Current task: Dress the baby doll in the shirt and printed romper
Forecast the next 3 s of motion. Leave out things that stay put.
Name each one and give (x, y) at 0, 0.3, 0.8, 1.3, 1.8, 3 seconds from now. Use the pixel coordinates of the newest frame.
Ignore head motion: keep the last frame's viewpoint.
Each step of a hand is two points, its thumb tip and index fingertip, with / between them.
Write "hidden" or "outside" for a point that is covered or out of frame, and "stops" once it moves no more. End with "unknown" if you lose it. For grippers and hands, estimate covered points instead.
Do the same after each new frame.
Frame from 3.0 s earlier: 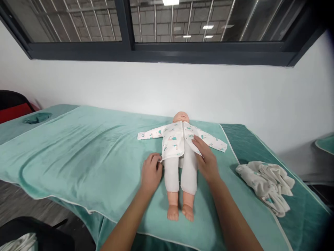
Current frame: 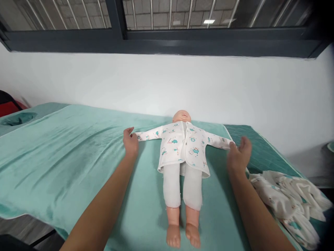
left hand: (135, 135)/(133, 129) (135, 135)/(136, 129) (139, 140)/(141, 135) (172, 169)/(173, 157) (172, 165)/(173, 157) (154, 159)/(145, 153)
right hand: (230, 142)/(238, 135) (191, 130)/(188, 125) (191, 155)/(192, 139) (203, 173)/(201, 165) (224, 161)/(216, 161) (215, 173)/(221, 170)

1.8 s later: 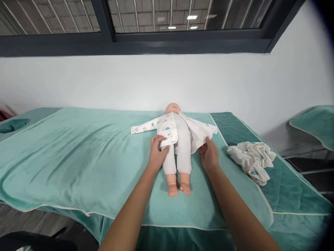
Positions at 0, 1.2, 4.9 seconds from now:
left hand: (167, 146)/(166, 140) (151, 143)/(143, 139) (171, 171)/(172, 169)
right hand: (206, 137)/(200, 139) (200, 147)/(205, 145) unknown

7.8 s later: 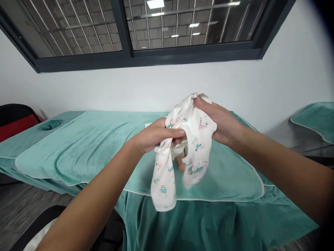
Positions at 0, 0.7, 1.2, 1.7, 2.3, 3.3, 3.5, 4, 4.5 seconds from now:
white printed romper pants: (184, 143) (182, 144) (185, 140) (188, 151) (189, 173) (186, 147) (183, 148) (179, 145) (180, 145)
left hand: (186, 131)/(180, 138) (185, 132)/(189, 128) (182, 133)/(188, 130) (189, 132)/(193, 137) (197, 159)/(194, 160) (185, 132)/(185, 133) (184, 135)/(181, 135) (175, 133)/(176, 135) (173, 133)/(170, 135)
right hand: (193, 97)/(183, 109) (187, 114)/(180, 118) (191, 109)/(183, 113) (200, 124)/(192, 124) (196, 161)/(193, 163) (200, 139)/(201, 137) (199, 140)/(198, 137) (175, 135)/(181, 136) (177, 131)/(178, 132)

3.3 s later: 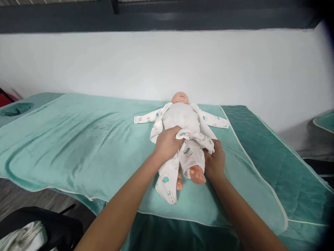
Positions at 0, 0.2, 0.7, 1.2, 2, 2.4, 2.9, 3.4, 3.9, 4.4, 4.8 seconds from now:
white printed romper pants: (183, 157) (178, 158) (173, 158) (174, 158) (179, 157) (178, 155) (177, 157) (182, 155) stops
left hand: (184, 137)/(183, 138) (181, 141)/(178, 139) (168, 140)/(170, 140) (166, 137)/(162, 138) (169, 138)/(169, 132) (177, 147)/(173, 132) (170, 141)/(168, 135) (177, 148)/(176, 139) (169, 141)/(172, 137) stops
right hand: (203, 147)/(205, 143) (201, 147)/(201, 143) (168, 144)/(177, 144) (171, 137)/(173, 137) (175, 140)/(170, 139) (176, 134)/(171, 131) (172, 148)/(164, 143) (176, 137)/(172, 134) (173, 148)/(164, 141) (172, 146)/(164, 140) (174, 151)/(165, 143)

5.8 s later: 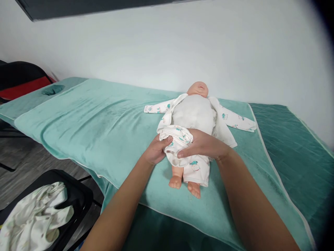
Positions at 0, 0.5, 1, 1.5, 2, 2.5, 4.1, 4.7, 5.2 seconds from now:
white printed romper pants: (185, 155) (186, 153) (185, 154) (186, 155) (186, 171) (188, 184) (181, 163) (186, 161) (184, 161)
left hand: (173, 137)/(180, 135) (179, 150)/(183, 132) (179, 148)/(178, 132) (176, 147)/(174, 138) (181, 180)/(180, 178) (184, 199)/(180, 199) (162, 153)/(163, 149) (164, 152)/(166, 147) (157, 147)/(161, 140)
right hand: (178, 156)/(167, 138) (181, 139)/(172, 130) (178, 142)/(171, 132) (182, 148)/(174, 137) (186, 165)/(180, 157) (187, 174)/(189, 168) unknown

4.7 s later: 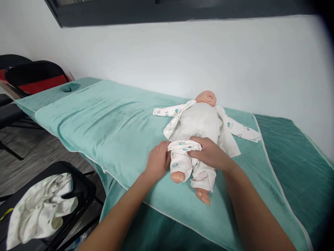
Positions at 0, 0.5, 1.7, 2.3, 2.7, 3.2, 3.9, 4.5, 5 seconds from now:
white printed romper pants: (190, 162) (189, 162) (189, 162) (189, 162) (189, 162) (189, 164) (190, 160) (190, 158) (190, 154)
left hand: (170, 152)/(173, 147) (165, 147)/(169, 140) (154, 123)/(154, 119) (175, 134)/(172, 140) (174, 133)/(170, 139) (176, 148)/(176, 147) (173, 136)/(169, 136) (182, 137)/(181, 135) (183, 121)/(183, 120)
right hand: (188, 152)/(192, 152) (206, 143)/(207, 141) (224, 134)/(225, 138) (234, 135)/(236, 131) (251, 149)/(246, 145) (220, 158)/(216, 156) (218, 143)/(221, 147) (216, 134)/(218, 138) (214, 134)/(215, 139)

